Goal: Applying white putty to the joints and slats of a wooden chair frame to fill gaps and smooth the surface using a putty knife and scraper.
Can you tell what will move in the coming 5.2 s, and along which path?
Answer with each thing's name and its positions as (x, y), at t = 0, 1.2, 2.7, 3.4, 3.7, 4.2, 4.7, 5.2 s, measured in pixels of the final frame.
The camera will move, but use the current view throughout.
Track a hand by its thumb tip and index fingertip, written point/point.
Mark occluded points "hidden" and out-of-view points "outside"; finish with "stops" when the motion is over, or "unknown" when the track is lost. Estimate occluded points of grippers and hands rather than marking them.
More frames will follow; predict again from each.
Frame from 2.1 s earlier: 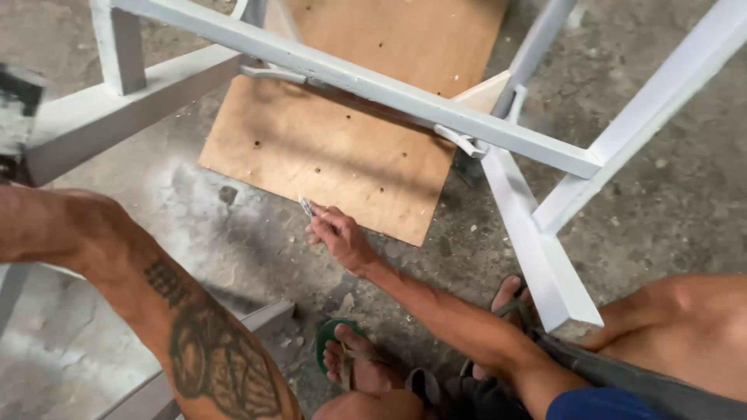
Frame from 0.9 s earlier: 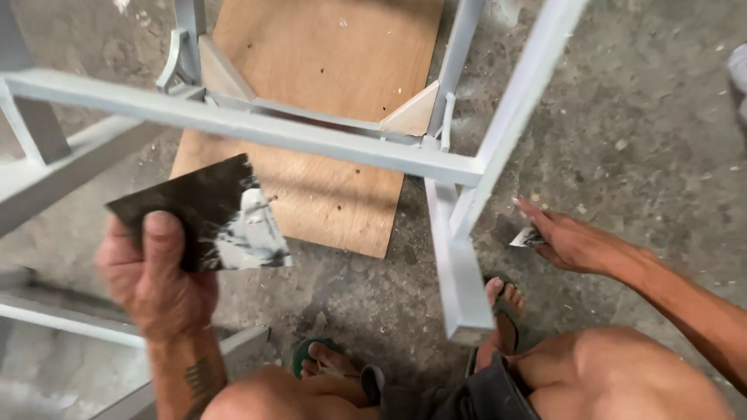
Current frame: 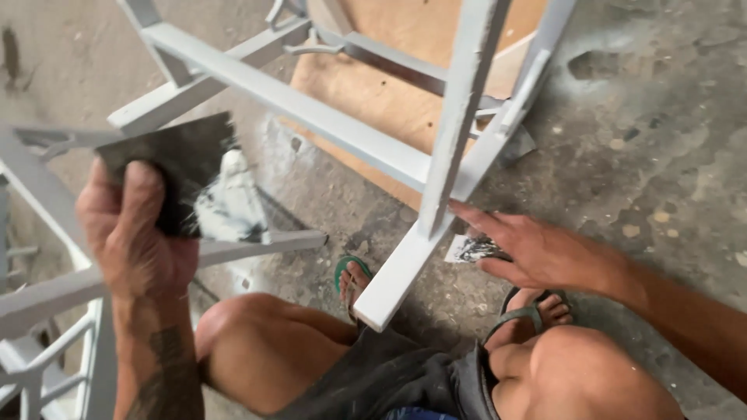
wide dark metal scraper with putty: (193, 181) (369, 64) (377, 67) (370, 67) (367, 67) (371, 67) (363, 67) (366, 74)
small putty knife: (473, 249) (487, 223) (494, 186) (490, 196) (499, 188) (485, 197) (491, 199) (515, 180)
white wooden chair frame with corner braces: (315, 114) (421, 116) (424, 114) (424, 116) (423, 117) (427, 118) (419, 117) (424, 123)
left hand: (145, 171)/(149, 153) (304, 22)/outside (316, 24)/outside (308, 24)/outside (305, 26)/(324, 3) (308, 24)/outside (300, 25)/outside (303, 32)/outside
right hand: (494, 261)/(455, 199) (494, 253)/(472, 227) (488, 204)/(478, 196) (488, 210)/(474, 206) (497, 206)/(481, 199) (489, 205)/(469, 205) (492, 213)/(471, 210) (513, 193)/(490, 183)

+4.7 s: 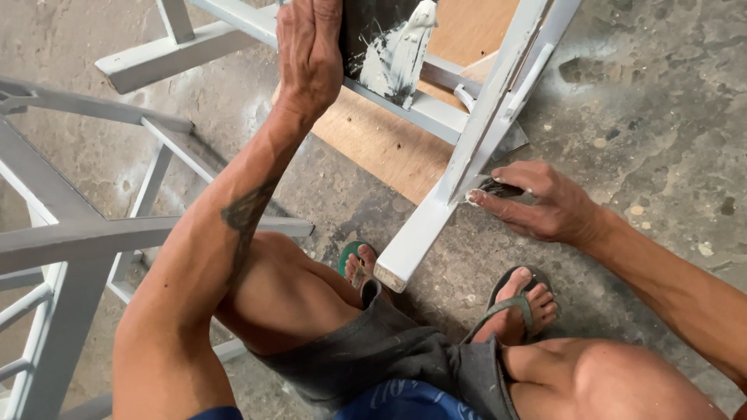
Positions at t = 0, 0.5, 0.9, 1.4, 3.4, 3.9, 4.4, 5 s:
wide dark metal scraper with putty: (384, 47) (386, 53) (365, 11) outside hidden hidden hidden outside
small putty knife: (495, 188) (519, 171) (541, 143) (569, 125) (487, 156) (548, 170) (590, 167) outside
white wooden chair frame with corner braces: (427, 112) (429, 118) (387, 82) (370, 70) hidden hidden outside (396, 84)
left hand: outside (331, 5)/outside outside/(314, 6) outside unknown
right hand: (495, 203)/(475, 197) (516, 185)/(495, 172) (524, 173)/(531, 141) (556, 144)/(566, 116) (489, 209)/(492, 214) (542, 193)/(538, 189) (579, 181)/(585, 184) outside

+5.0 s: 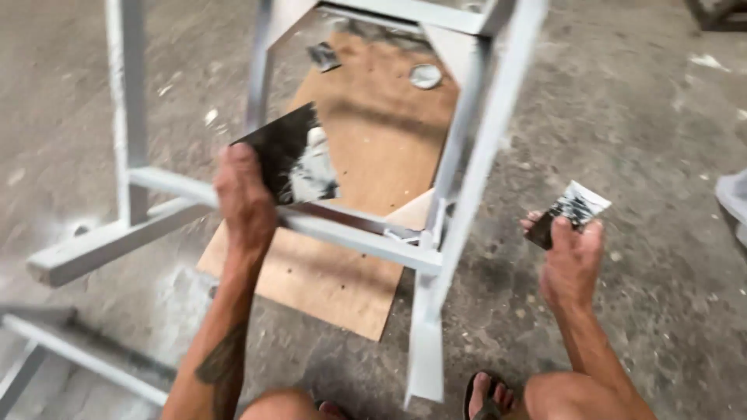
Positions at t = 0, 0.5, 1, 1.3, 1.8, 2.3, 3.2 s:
wide dark metal scraper with putty: (289, 157) (280, 170) (284, 172) (288, 175) (287, 176) (291, 172) (298, 155)
small putty knife: (568, 212) (519, 183) (474, 192) (473, 203) (459, 198) (480, 207) (576, 183)
white wooden chair frame with corner braces: (333, 228) (309, 239) (313, 242) (312, 248) (314, 244) (317, 238) (321, 236)
left hand: (247, 158)/(255, 153) (239, 166)/(249, 181) (244, 168)/(253, 184) (242, 173)/(252, 189) (240, 172)/(255, 193) (244, 165)/(256, 182) (235, 150)/(267, 149)
right hand: (567, 217)/(569, 220) (501, 185)/(504, 191) (473, 197)/(470, 196) (474, 217)/(471, 207) (469, 212)/(463, 204) (475, 211)/(472, 207) (571, 187)/(569, 176)

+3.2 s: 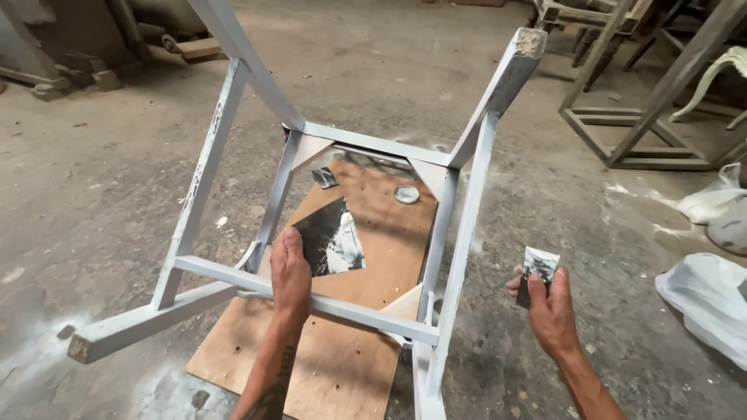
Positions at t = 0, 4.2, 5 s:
wide dark metal scraper with putty: (329, 239) outside outside
small putty knife: (537, 274) hidden (301, 281)
white wooden chair frame with corner braces: (338, 303) outside (217, 299)
left hand: (288, 231)/(308, 235) outside outside

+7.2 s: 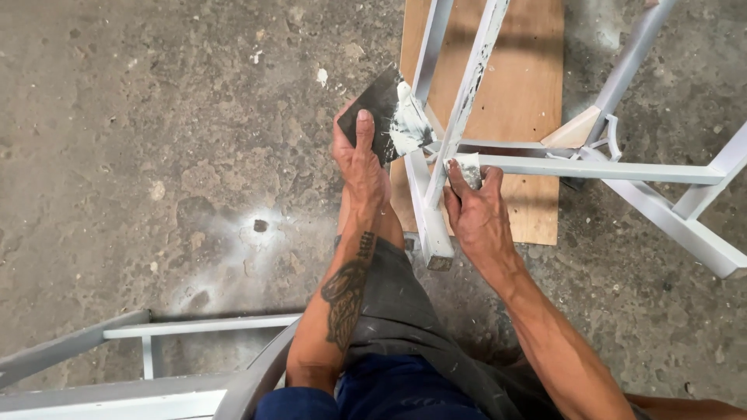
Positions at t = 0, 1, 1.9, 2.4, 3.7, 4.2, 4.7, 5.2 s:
wide dark metal scraper with putty: (389, 117) (574, 150) (555, 5) outside outside outside stops
small putty knife: (465, 173) (590, 192) (739, 150) (713, 154) (735, 154) (735, 154) (737, 145) (740, 148)
white wooden chair frame with corner braces: (554, 163) (639, 146) (603, 116) (604, 111) (583, 97) stops
left hand: (361, 112)/(357, 102) (565, 161)/(570, 141) outside outside outside outside outside outside
right hand: (447, 186)/(451, 163) (566, 206)/(574, 175) outside (712, 150)/(712, 149) (736, 152)/(741, 152) (730, 151)/(736, 145) (736, 144)/(708, 148) (738, 149)/(730, 150)

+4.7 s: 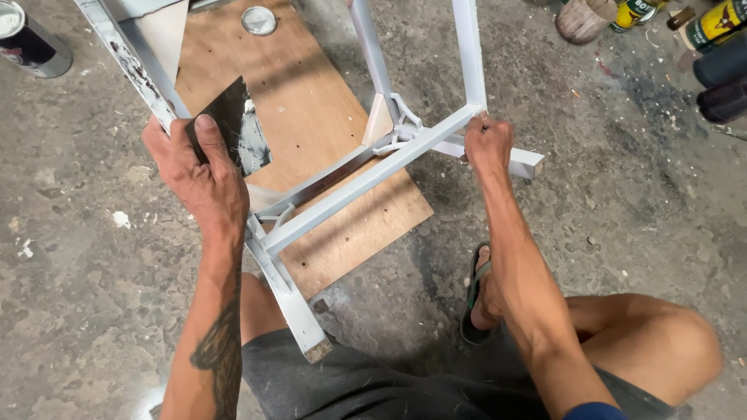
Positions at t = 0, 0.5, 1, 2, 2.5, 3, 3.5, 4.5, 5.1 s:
wide dark metal scraper with putty: (236, 128) (233, 128) (239, 134) (238, 134) (240, 135) (239, 139) (238, 137) (234, 143) (240, 143)
small putty knife: (482, 121) (485, 124) (468, 135) (469, 145) (441, 159) (449, 152) (454, 153) (407, 178) (387, 204)
white wooden chair frame with corner braces: (350, 173) (348, 171) (348, 176) (350, 174) (351, 175) (349, 181) (350, 179) (346, 187) (349, 190)
left hand: (197, 115)/(212, 140) (200, 118)/(210, 141) (199, 117)/(214, 141) (208, 124)/(217, 139) (212, 128)/(216, 133) (213, 130)/(215, 129) stops
right hand: (481, 122)/(469, 131) (483, 127)/(481, 126) (462, 136)/(463, 141) (460, 153)/(467, 145) (432, 166)/(434, 152) (431, 164)/(436, 147) (441, 161)/(442, 147) (402, 194)/(403, 175) (372, 219)/(375, 197)

